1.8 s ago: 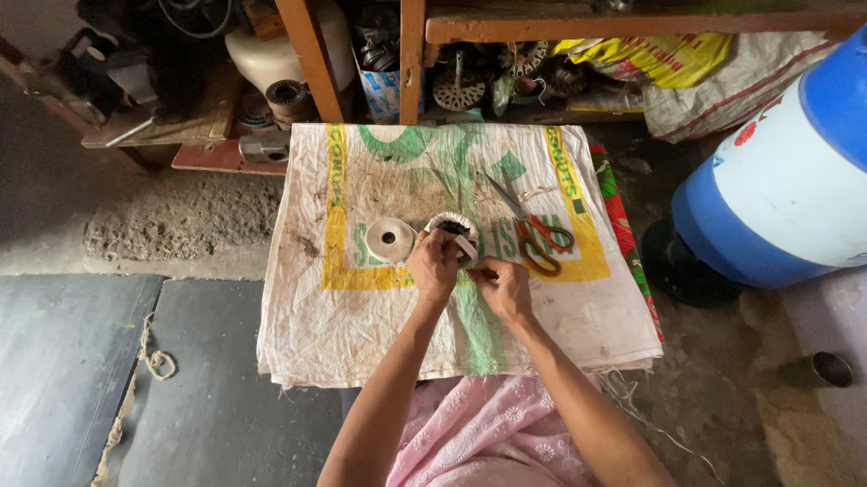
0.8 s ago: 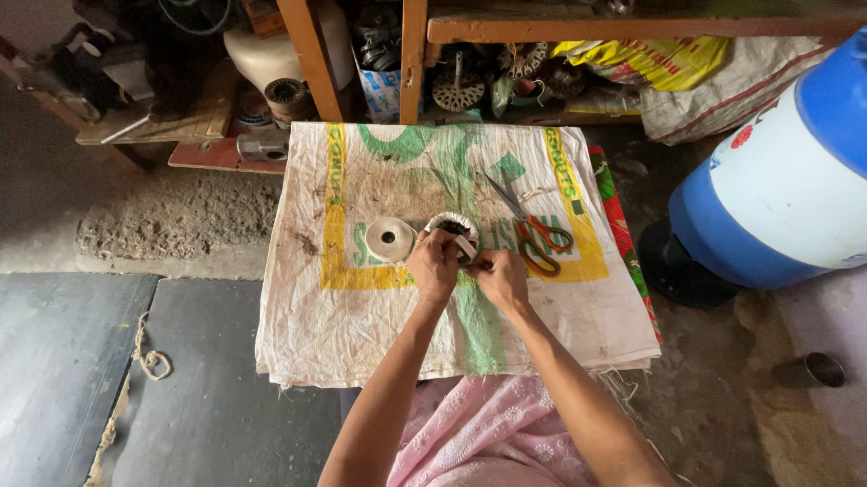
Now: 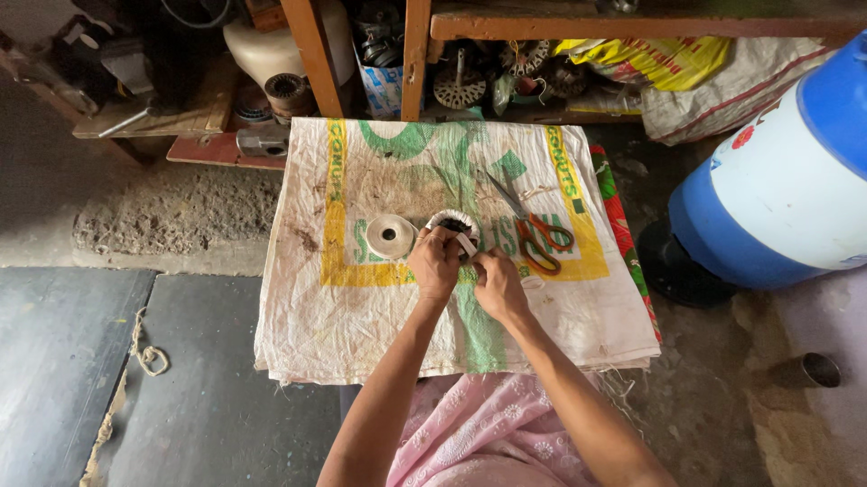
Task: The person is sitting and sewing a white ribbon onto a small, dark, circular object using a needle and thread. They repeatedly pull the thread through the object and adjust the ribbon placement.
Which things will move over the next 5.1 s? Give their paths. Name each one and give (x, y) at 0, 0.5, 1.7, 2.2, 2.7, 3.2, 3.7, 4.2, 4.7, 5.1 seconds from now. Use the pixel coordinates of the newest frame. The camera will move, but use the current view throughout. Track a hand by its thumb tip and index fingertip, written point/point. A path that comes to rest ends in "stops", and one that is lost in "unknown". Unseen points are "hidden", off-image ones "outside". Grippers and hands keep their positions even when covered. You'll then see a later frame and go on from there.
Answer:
strip of white ribbon: (467, 245) (466, 246) (476, 262) (475, 262) (476, 264) (476, 265) (465, 246) stops
right hand: (483, 270)/(473, 261) (472, 261)/(477, 259) (453, 225)/(445, 224) (460, 234)/(453, 237) (453, 225)/(448, 224) (446, 218)/(446, 222) (455, 165)/(459, 175) (468, 216)/(456, 215) (483, 220)/(469, 231) (444, 220)/(453, 217)

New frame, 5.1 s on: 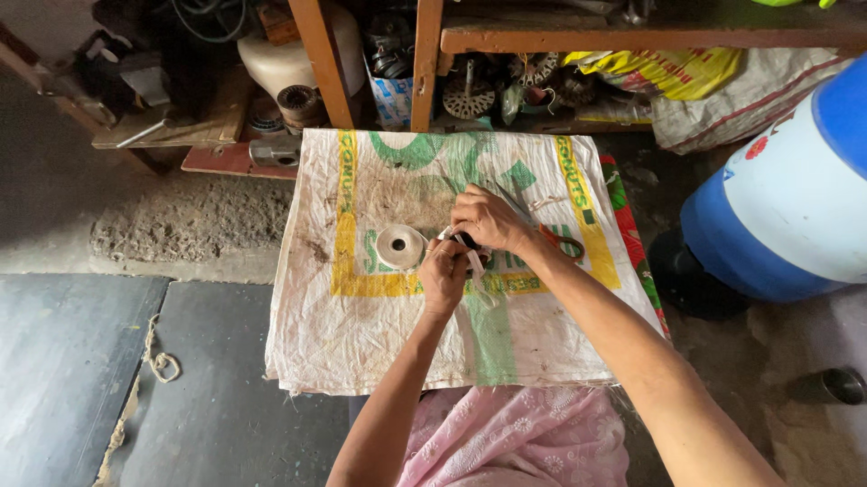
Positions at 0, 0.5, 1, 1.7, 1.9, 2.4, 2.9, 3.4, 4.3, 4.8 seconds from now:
strip of white ribbon: (475, 261) (491, 188) (510, 227) (507, 230) (508, 231) (476, 265) (477, 264) (475, 261) (465, 228) (468, 228)
left hand: (464, 253)/(464, 252) (463, 253)/(462, 251) (462, 253)/(462, 251) (464, 253)/(463, 252) (462, 254)/(462, 252) (463, 255)/(463, 252) (465, 255)/(463, 253) (465, 255)/(463, 251) (476, 263)/(470, 257) (473, 270)/(473, 258)
right hand: (452, 230)/(461, 228) (510, 108)/(523, 117) (481, 279)/(487, 277) (481, 279)/(480, 273) (481, 280)/(480, 273) (482, 278)/(484, 278) (497, 241)/(489, 232) (462, 229)/(462, 227) (456, 193)/(457, 199) (454, 197)/(458, 202)

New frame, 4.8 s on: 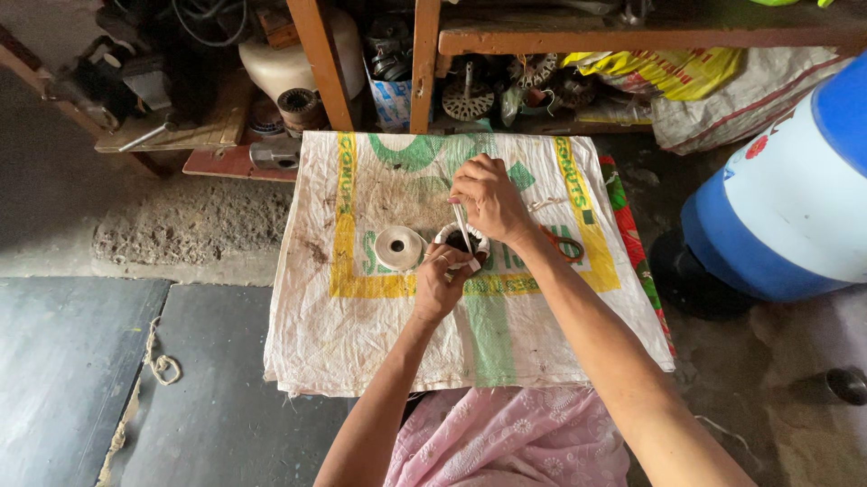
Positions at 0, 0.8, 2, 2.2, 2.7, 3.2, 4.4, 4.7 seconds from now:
left hand: (469, 269)/(469, 258) (478, 249)/(473, 252) (437, 205)/(445, 203) (445, 185)/(449, 187) (445, 161)/(439, 181) (448, 157)/(438, 175) (481, 274)/(455, 244) (476, 274)/(455, 245)
right hand: (450, 197)/(453, 202) (460, 189)/(469, 191) (466, 257)/(462, 248) (463, 256)/(458, 246) (461, 249)/(472, 242) (464, 264)/(458, 248) (455, 225)/(458, 237) (453, 219)/(458, 231)

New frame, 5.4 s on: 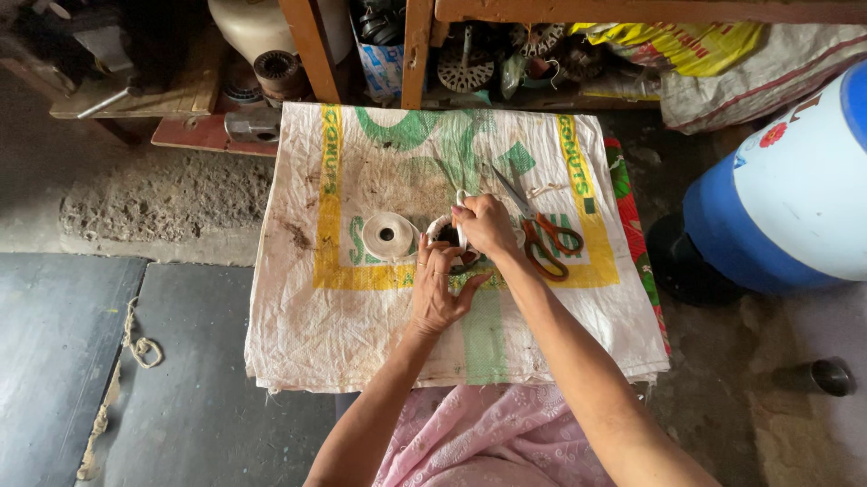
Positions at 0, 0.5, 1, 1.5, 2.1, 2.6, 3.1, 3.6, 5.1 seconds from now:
left hand: (482, 273)/(461, 250) (476, 267)/(466, 253) (476, 262)/(463, 252) (470, 256)/(467, 252) (452, 267)/(474, 252) (462, 278)/(480, 263) (457, 281)/(480, 257) (455, 279)/(467, 246) (463, 263)/(468, 251)

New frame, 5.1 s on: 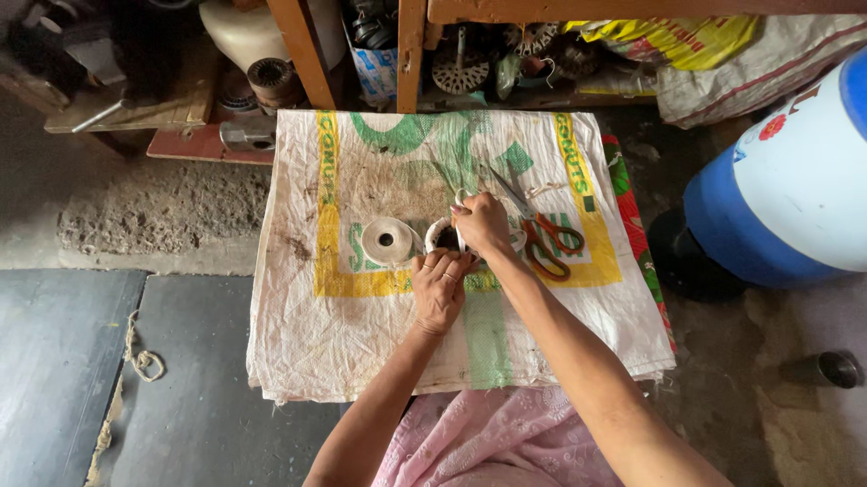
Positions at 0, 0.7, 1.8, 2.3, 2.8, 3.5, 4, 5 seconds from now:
strip of white ribbon: (459, 219) (465, 232) (489, 250) (491, 252) (532, 276) (490, 264) (494, 263) (466, 261)
right hand: (455, 206)/(464, 224) (456, 236)/(471, 248) (484, 268)/(478, 267) (485, 273)/(484, 272) (545, 286)/(542, 270) (473, 275)/(490, 265) (479, 271)/(490, 265) (491, 243)/(485, 245)

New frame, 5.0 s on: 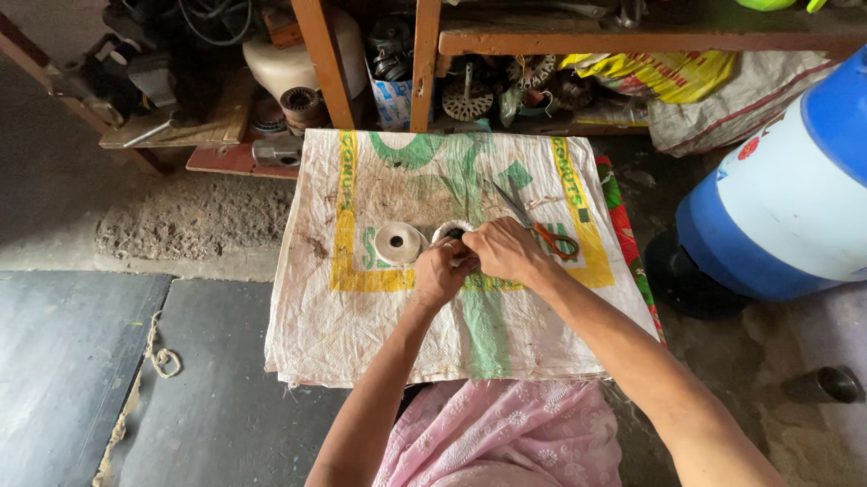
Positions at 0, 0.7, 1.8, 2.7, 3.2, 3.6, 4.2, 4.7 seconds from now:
strip of white ribbon: (463, 261) (472, 252) (482, 307) (496, 319) (495, 316) (487, 313) (473, 292) (471, 292)
right hand: (487, 245)/(481, 247) (477, 251)/(471, 254) (474, 338)/(486, 335) (540, 263)/(540, 258) (516, 268)/(521, 265) (517, 269)/(519, 257) (491, 284)/(493, 281) (486, 275)/(484, 272)

